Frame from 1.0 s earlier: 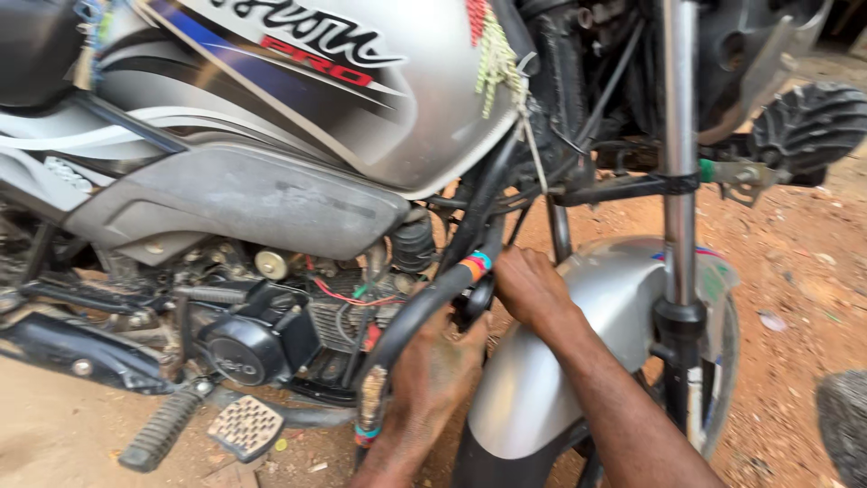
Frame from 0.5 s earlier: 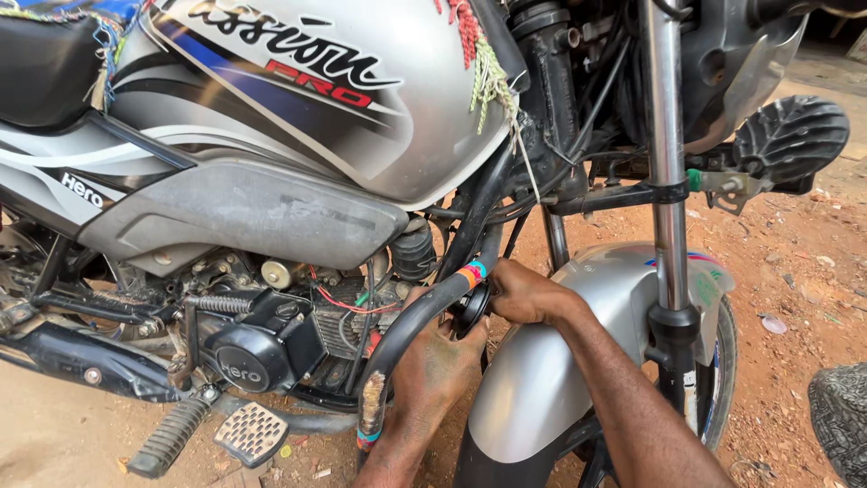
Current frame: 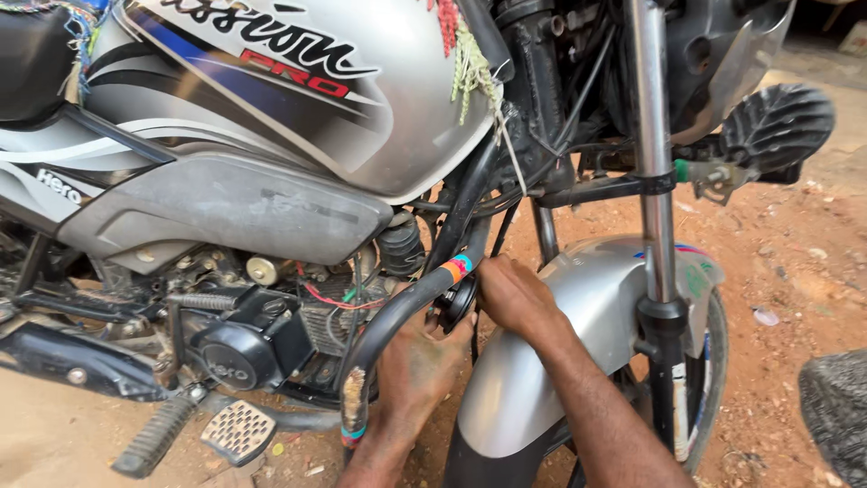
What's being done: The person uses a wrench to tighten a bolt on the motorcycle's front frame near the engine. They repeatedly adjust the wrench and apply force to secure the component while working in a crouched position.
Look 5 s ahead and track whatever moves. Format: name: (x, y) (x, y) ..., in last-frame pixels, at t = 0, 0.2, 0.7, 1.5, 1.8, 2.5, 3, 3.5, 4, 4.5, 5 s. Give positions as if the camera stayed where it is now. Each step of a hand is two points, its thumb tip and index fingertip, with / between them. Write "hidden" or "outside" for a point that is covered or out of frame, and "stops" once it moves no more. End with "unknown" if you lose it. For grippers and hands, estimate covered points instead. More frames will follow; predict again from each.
left hand: (472, 316)/(444, 290) (467, 315)/(447, 288) (471, 313)/(442, 290) (474, 310)/(445, 294) (475, 310)/(453, 304) (478, 315)/(455, 305) (475, 321)/(452, 310) (473, 318)/(452, 315) (469, 319)/(445, 303) (465, 316)/(444, 305) (453, 313)/(426, 300)
right hand: (486, 287)/(484, 285) (485, 281)/(482, 279) (476, 283)/(467, 270) (476, 289)/(474, 278) (490, 288)/(483, 262) (476, 310)/(464, 291) (478, 299)/(467, 292) (474, 290)/(470, 281) (474, 307)/(459, 286) (482, 289)/(474, 280) (466, 285)/(465, 273)

